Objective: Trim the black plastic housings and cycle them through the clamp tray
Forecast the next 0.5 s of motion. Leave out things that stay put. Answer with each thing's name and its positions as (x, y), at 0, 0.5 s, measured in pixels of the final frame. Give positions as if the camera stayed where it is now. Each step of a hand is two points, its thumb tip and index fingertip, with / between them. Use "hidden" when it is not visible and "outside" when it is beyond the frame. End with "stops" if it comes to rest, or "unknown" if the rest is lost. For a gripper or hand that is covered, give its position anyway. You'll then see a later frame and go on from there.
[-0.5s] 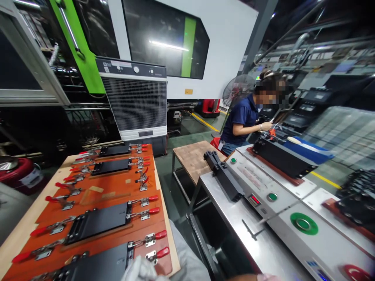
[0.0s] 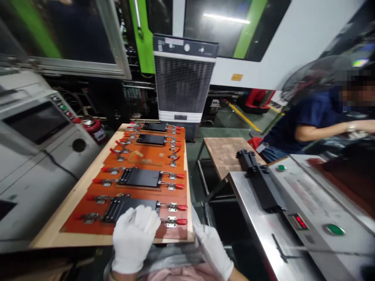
left hand: (137, 208)/(136, 218) (127, 210)/(134, 216)

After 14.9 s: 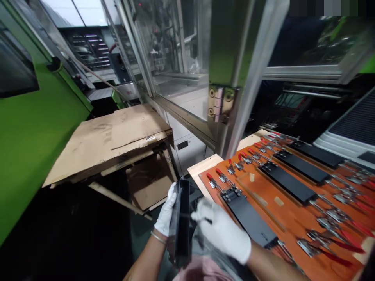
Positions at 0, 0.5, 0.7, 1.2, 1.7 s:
black plastic housing: (181, 222) (194, 238) (190, 230) (186, 212) (184, 204)
thin metal trimming knife: (191, 216) (210, 180) (205, 192) (192, 231) (194, 220)
left hand: (175, 192)/(175, 184) (189, 204)/(190, 190) (188, 200)/(188, 187) (182, 188)/(182, 182) (175, 182)/(173, 176)
right hand: (200, 215)/(198, 223) (212, 185)/(214, 192) (209, 192)/(212, 200) (203, 226)/(203, 239) (203, 227)/(202, 234)

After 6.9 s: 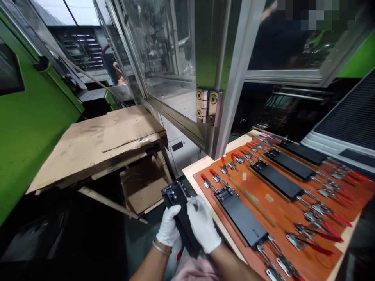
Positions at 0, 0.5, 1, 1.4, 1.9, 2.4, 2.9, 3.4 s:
black plastic housing: (183, 216) (180, 208) (181, 204) (183, 205) (185, 207) stops
thin metal trimming knife: hidden (187, 196) (182, 200) (184, 198) (188, 192) (196, 190) (195, 188) (184, 196)
left hand: (180, 207)/(179, 204) (178, 202)/(175, 201) (176, 200)/(174, 197) (179, 201)/(176, 199) (182, 204)/(180, 200) unknown

